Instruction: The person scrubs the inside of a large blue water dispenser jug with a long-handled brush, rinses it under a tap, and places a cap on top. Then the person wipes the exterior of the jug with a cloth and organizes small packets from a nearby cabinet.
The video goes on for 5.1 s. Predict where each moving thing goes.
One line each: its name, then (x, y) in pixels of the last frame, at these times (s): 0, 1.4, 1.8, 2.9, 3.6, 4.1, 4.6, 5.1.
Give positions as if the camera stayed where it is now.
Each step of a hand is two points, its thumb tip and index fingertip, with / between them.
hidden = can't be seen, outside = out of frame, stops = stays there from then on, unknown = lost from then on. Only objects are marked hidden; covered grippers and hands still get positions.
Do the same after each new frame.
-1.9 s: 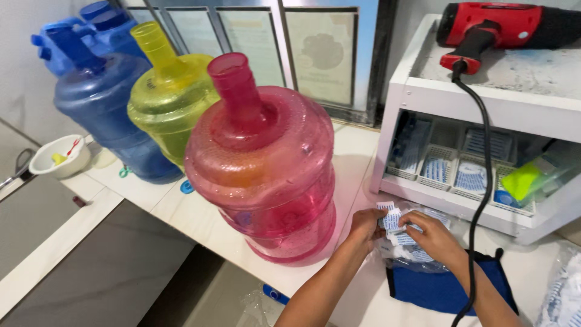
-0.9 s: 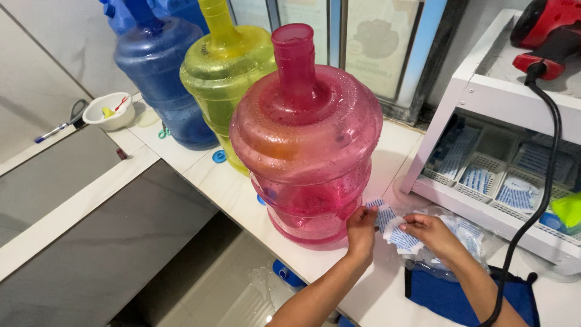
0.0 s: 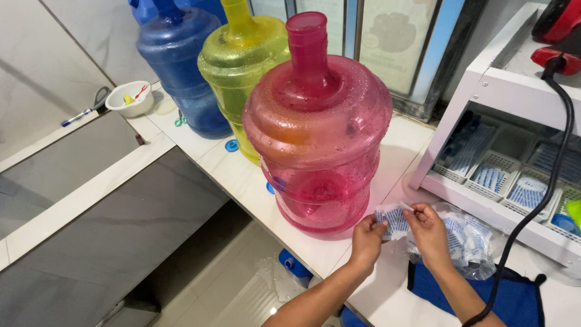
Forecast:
first bunch of blue-and-white packets: (394, 221) (390, 237) (397, 225) (407, 216) (517, 201) (522, 197) stops
small clear plastic bag of packets: (458, 242) (458, 242) (458, 242) (458, 242) (465, 238) (460, 234) (450, 236) (447, 238)
left hand: (384, 221)/(390, 219) (381, 234)/(386, 232) (381, 224)/(386, 217) (394, 215)/(398, 210) (453, 220)/(442, 199) (418, 223)/(419, 214) (423, 250)/(420, 228) (430, 249)/(430, 227)
right hand: (405, 213)/(406, 211) (408, 224)/(404, 219) (412, 224)/(408, 214) (429, 217)/(431, 207) (526, 207)/(539, 199) (536, 196)/(542, 194) (453, 254)/(437, 236) (445, 254)/(448, 238)

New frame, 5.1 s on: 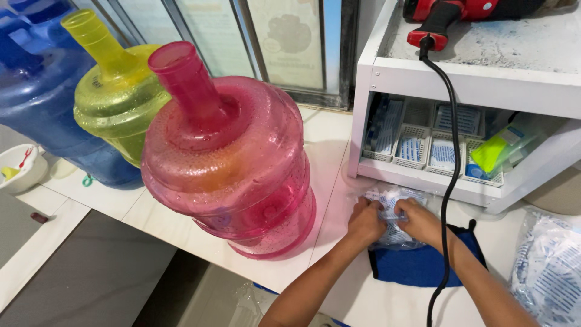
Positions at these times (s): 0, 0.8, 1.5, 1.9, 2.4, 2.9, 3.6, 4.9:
second bunch of blue-and-white packets: hidden (373, 209) (367, 203) (367, 204) (381, 196) (360, 198) (360, 210) (379, 209)
left hand: (384, 226)/(378, 206) (373, 211)/(368, 198) (364, 210)/(362, 202) (362, 213)/(361, 204) (372, 199)/(369, 189) (358, 203)/(355, 192) (359, 219)/(356, 210) (373, 210)/(370, 201)
right hand: (397, 225)/(396, 210) (402, 208)/(402, 198) (402, 207)/(404, 195) (416, 199)/(417, 194) (383, 202)/(389, 196) (390, 210)/(389, 199) (381, 220)/(384, 211) (391, 206)/(391, 205)

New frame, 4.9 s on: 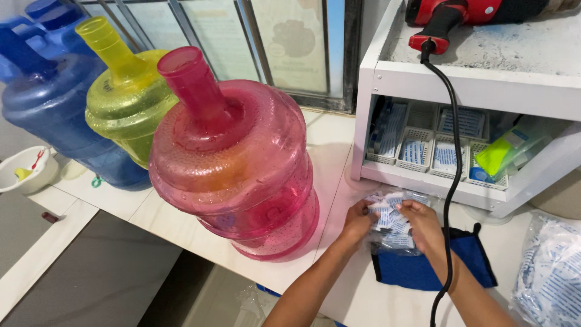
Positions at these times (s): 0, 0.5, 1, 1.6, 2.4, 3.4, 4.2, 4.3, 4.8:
second bunch of blue-and-white packets: (385, 211) (372, 210) (375, 207) (381, 204) (383, 204) (366, 198) (379, 193) (381, 195) (390, 194)
left hand: (378, 212)/(376, 203) (368, 217)/(367, 208) (364, 207)/(362, 201) (375, 204)/(373, 194) (364, 195)/(363, 192) (354, 192)/(359, 193) (371, 196)/(371, 186) (374, 195)/(375, 185) (386, 193)/(388, 184)
right hand: (397, 208)/(397, 208) (415, 208)/(415, 205) (395, 214)/(391, 206) (396, 213)/(395, 201) (402, 216)/(401, 211) (400, 212)/(398, 205) (392, 197)/(396, 192) (396, 193)/(398, 190) (405, 190)/(404, 187)

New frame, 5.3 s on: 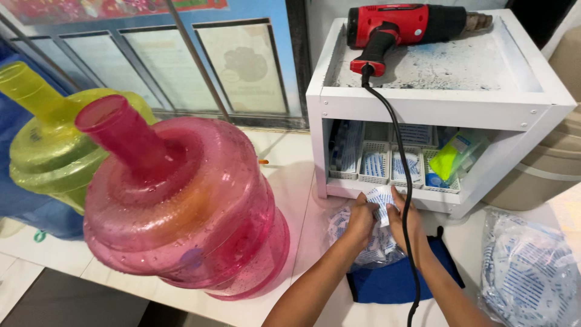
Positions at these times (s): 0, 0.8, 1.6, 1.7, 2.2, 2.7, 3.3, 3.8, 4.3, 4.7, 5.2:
second bunch of blue-and-white packets: (381, 202) (401, 166) stops
third bunch of blue-and-white packets: hidden hidden hidden (362, 234) (363, 223) (362, 218) (356, 222) (354, 217) (347, 215) stops
left hand: (377, 204)/(380, 193) (351, 201)/(348, 192) (359, 246)/(354, 229) (355, 245)/(354, 230) (353, 229)/(350, 228) (345, 225)/(344, 219) (349, 225)/(344, 220) (344, 218)/(344, 211) (338, 214)/(338, 205) (336, 218)/(338, 209) (341, 214)/(344, 212)
right hand: (390, 206)/(393, 188) (404, 168)/(408, 165) (368, 244)/(366, 231) (368, 244)/(368, 230) (367, 225)/(364, 219) (369, 215)/(364, 210) (361, 212)/(360, 210) (364, 215)/(365, 211) (354, 224)/(358, 211) (367, 219)/(364, 209) (354, 226)/(355, 213)

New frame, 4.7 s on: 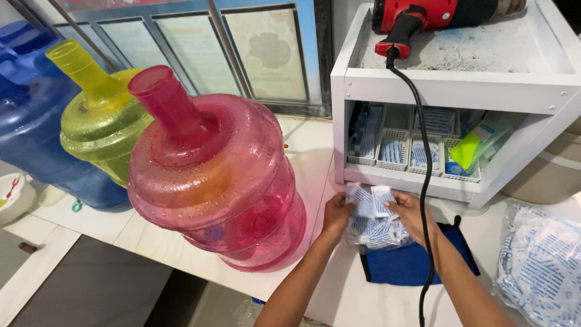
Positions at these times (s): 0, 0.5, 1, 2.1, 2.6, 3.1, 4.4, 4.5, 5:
third bunch of blue-and-white packets: (371, 201) (368, 203) (377, 192) (425, 157) stops
fourth bunch of blue-and-white packets: hidden hidden hidden hidden hidden (372, 215) (380, 207) (380, 205) (377, 202)
left hand: (355, 203)/(356, 195) (360, 199)/(363, 198) (368, 194)/(371, 194) (352, 216)/(355, 210) (358, 221)/(352, 210) (355, 226)/(353, 212) (365, 200)/(365, 200) (365, 196)/(370, 200) (371, 192)/(374, 191)
right hand: (386, 205)/(383, 196) (372, 211)/(374, 199) (379, 198)/(378, 195) (441, 152)/(444, 149) (379, 226)/(377, 212) (378, 223)/(377, 208) (386, 207)/(385, 205) (383, 204)/(382, 202) (383, 201)/(380, 192)

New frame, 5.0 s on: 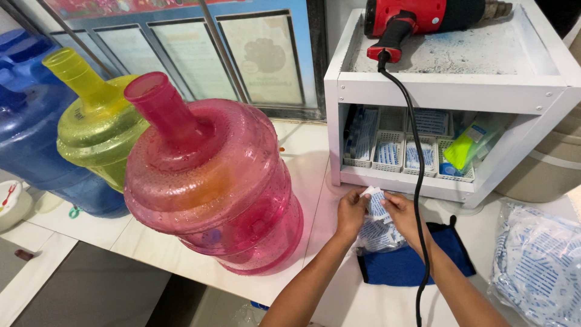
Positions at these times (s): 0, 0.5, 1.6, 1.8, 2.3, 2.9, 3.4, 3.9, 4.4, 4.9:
fourth bunch of blue-and-white packets: (376, 203) (422, 154) (417, 156) stops
fifth bunch of blue-and-white packets: hidden hidden hidden hidden hidden (388, 217) (394, 216) (367, 201) (360, 198) (358, 196)
left hand: (369, 193)/(372, 192) (364, 208)/(361, 199) (365, 215)/(364, 208) (367, 214)/(367, 207) (364, 209)/(362, 210) (365, 231)/(366, 209) (366, 233)/(359, 205) (362, 211)/(360, 213) (355, 199)/(352, 198) (351, 195)/(355, 198)
right hand: (381, 201)/(378, 193) (429, 147)/(432, 143) (380, 222)/(378, 206) (380, 221)/(379, 206) (379, 221)/(377, 209) (389, 224)/(387, 218) (401, 211)/(400, 208) (375, 201)/(373, 201) (366, 201)/(368, 196) (367, 202)/(369, 202)

